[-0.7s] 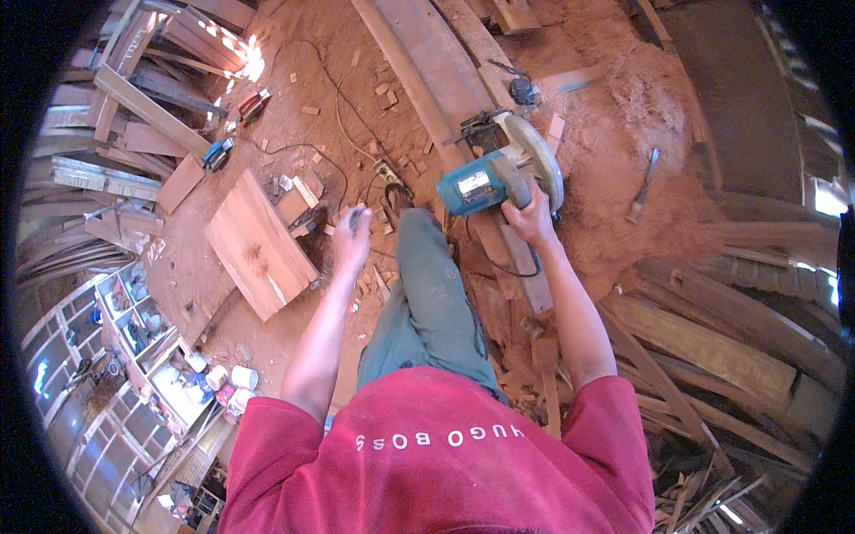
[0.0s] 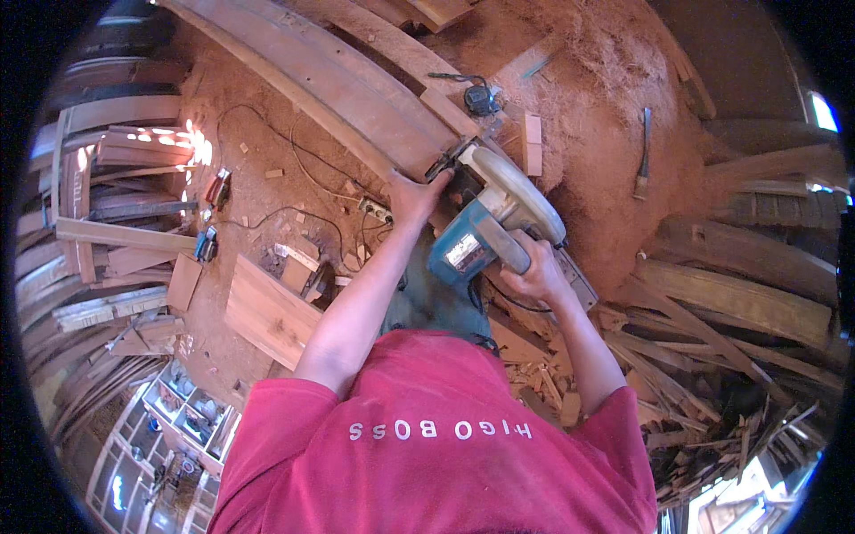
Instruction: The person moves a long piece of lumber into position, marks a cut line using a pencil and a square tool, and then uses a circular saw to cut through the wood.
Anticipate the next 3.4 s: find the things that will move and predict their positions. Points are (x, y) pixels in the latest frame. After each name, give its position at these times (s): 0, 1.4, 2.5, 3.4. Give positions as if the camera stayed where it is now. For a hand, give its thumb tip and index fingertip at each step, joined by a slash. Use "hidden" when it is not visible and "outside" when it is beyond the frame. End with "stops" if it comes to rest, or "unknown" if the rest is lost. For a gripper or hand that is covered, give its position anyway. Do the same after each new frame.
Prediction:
blue and silver circular saw: (493, 220) (481, 207) (471, 192) (437, 162)
left hand: (445, 172)/(397, 163) (438, 166)/(374, 153) (425, 148)/(356, 141) (398, 129)/(333, 120)
right hand: (503, 274)/(504, 237) (493, 264)/(498, 236) (479, 248)/(485, 220) (449, 216)/(456, 191)

